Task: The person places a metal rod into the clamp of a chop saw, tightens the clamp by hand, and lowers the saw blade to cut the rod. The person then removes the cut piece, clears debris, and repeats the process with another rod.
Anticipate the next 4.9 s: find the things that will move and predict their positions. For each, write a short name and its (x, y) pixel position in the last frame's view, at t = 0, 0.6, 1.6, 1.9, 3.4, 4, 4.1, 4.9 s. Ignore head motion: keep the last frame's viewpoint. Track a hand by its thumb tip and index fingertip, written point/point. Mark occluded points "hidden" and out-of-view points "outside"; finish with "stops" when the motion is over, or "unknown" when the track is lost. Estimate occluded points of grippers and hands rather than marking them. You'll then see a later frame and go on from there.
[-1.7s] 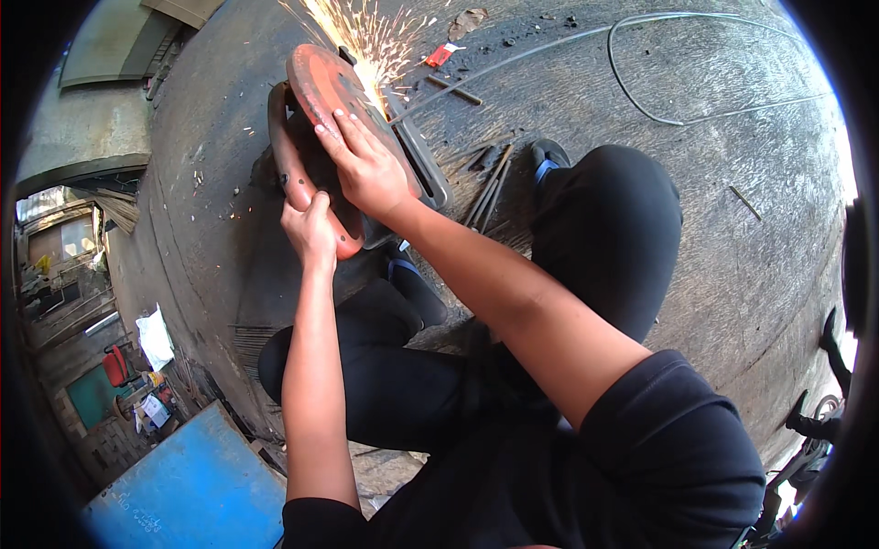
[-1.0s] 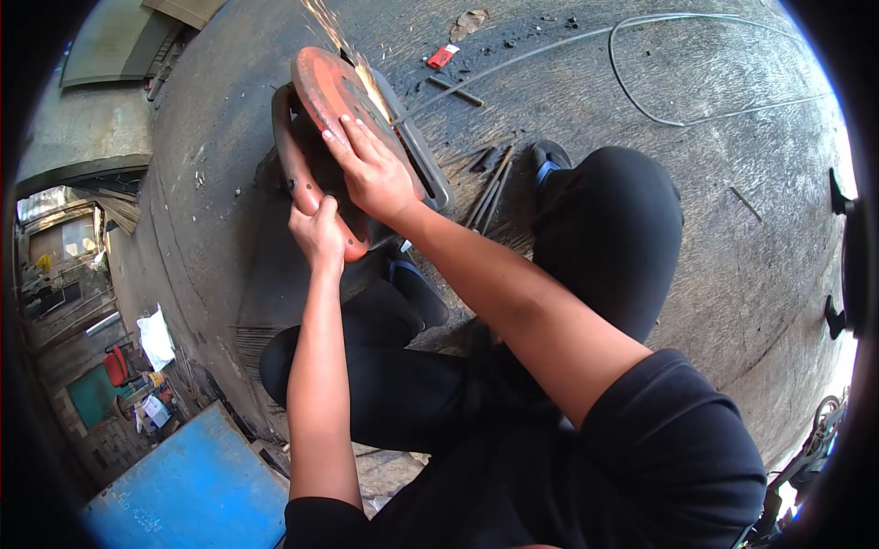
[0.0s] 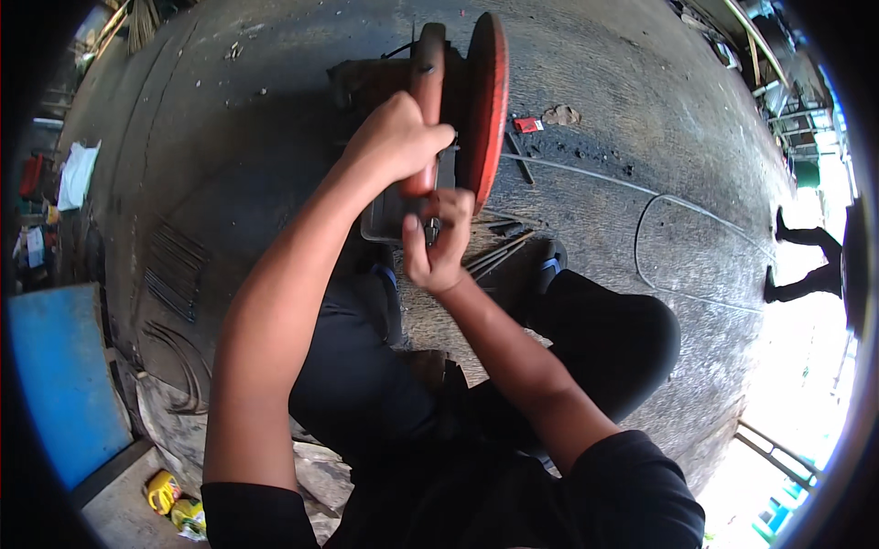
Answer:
orange chop saw head with handle: (456, 107) (475, 108) (486, 92) (483, 96) (446, 107) (477, 107) stops
silver clamp screw handle: (450, 259) (438, 254) (448, 253) (442, 251) (415, 259) (429, 254) stops
left hand: (444, 133)/(421, 142) (450, 75)/(438, 94) (462, 75)/(437, 101) (459, 77)/(434, 109) (424, 32)/(414, 36) (459, 33)/(448, 37) (464, 36)/(453, 39) (468, 40)/(454, 46)
right hand: (422, 212)/(437, 202) (417, 265)/(414, 265) (432, 256)/(431, 256) (444, 251)/(430, 249) (418, 266)/(421, 266) (388, 282)/(389, 276) (391, 279)/(394, 273) (454, 256)/(443, 256)

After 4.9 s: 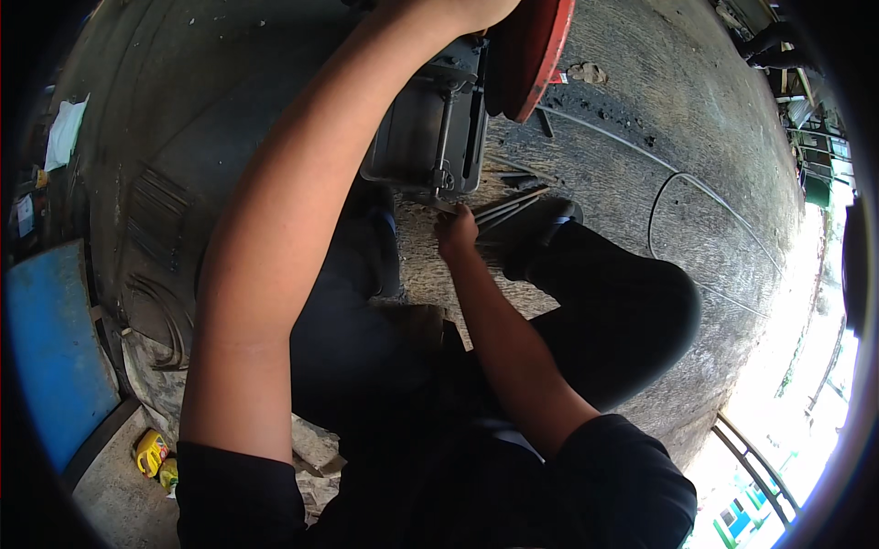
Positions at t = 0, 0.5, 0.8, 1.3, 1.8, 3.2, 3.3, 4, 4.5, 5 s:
orange chop saw head with handle: (516, 44) (520, 45) (516, 45) (519, 46) (513, 28) outside stops
short cut steel rod: hidden hidden hidden hidden hidden (412, 81) (413, 79) (122, 94) (650, 39) (623, 29)
left hand: outside outside outside outside outside (353, 83)/(359, 80) (352, 80)/(357, 77) (115, 173)/(140, 111) (618, 24)/(624, 11) (611, 4)/(607, 11)
right hand: (459, 204)/(446, 203) (377, 242)/(382, 244) (416, 213)/(420, 211) (451, 199)/(450, 199) (378, 213)/(384, 196) (402, 76)/(392, 80) (399, 73)/(388, 76) (121, 85)/(125, 94) (687, 60)/(664, 51) (658, 48)/(639, 62)

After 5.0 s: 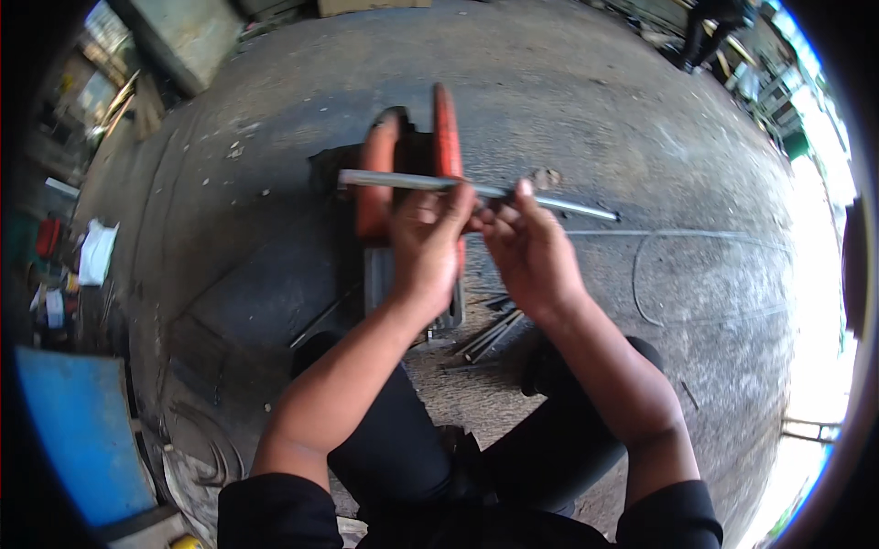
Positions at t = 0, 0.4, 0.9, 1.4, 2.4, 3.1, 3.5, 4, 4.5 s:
orange chop saw head with handle: (408, 167) (408, 167) (408, 167) (408, 167) (420, 184) (413, 187) stops
short cut steel rod: (481, 191) (495, 197) (459, 206) (496, 258) (474, 312) (465, 318) (462, 319) stops
left hand: (454, 187)/(465, 182) (422, 179)/(426, 154) (471, 211)/(468, 203) (501, 256)/(492, 245) (383, 151)/(370, 152) (377, 148)/(368, 149) stops
right hand: (520, 183)/(506, 206) (500, 183)/(473, 197) (506, 217)/(472, 226) (495, 280)/(476, 263) (475, 298)/(467, 309) (468, 303)/(459, 316) (462, 304)/(452, 317) stops

